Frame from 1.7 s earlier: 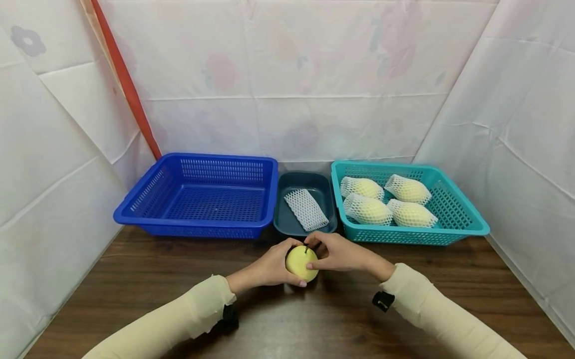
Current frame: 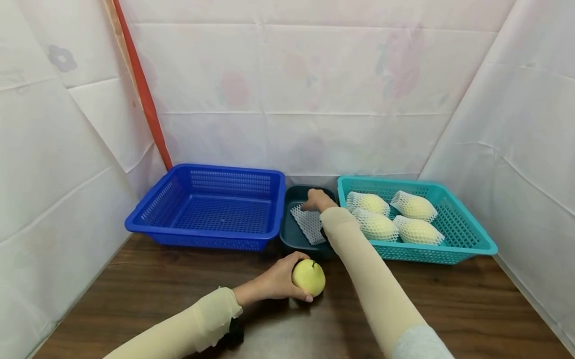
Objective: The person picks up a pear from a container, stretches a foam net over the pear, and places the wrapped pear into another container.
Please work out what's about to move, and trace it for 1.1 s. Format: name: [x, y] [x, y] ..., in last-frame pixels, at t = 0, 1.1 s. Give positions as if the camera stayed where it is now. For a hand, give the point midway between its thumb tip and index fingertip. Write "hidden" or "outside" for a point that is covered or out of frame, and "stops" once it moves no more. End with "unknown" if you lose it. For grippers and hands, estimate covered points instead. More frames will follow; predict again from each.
white foam net sleeve: [308, 224] [307, 212]

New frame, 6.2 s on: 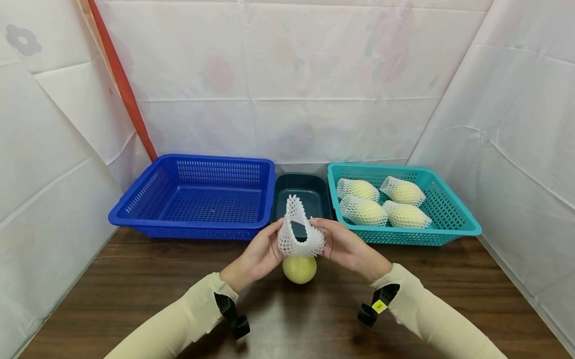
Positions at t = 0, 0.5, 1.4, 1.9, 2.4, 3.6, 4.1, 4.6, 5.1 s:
yellow-green pear: [300, 267] [300, 267] [300, 267] [300, 267] [299, 266] [298, 248] [300, 242] [295, 240] [303, 246]
white foam net sleeve: [299, 231] [302, 250] [301, 258] [298, 260] [298, 261] [298, 246] [300, 243] [294, 240] [301, 246]
left hand: [280, 219] [285, 237] [281, 247] [277, 254] [276, 253] [275, 243] [278, 237] [281, 237] [288, 240]
right hand: [301, 221] [305, 238] [306, 251] [305, 255] [304, 254] [309, 246] [307, 247] [311, 232] [292, 244]

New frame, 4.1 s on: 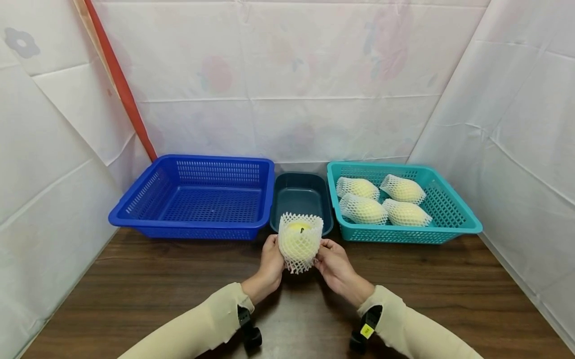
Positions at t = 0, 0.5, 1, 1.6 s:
yellow-green pear: [299, 241] [294, 239] [302, 245] [326, 225]
white foam net sleeve: [299, 242] [294, 239] [301, 245] [326, 223]
right hand: [307, 246] [310, 231] [292, 243] [317, 221]

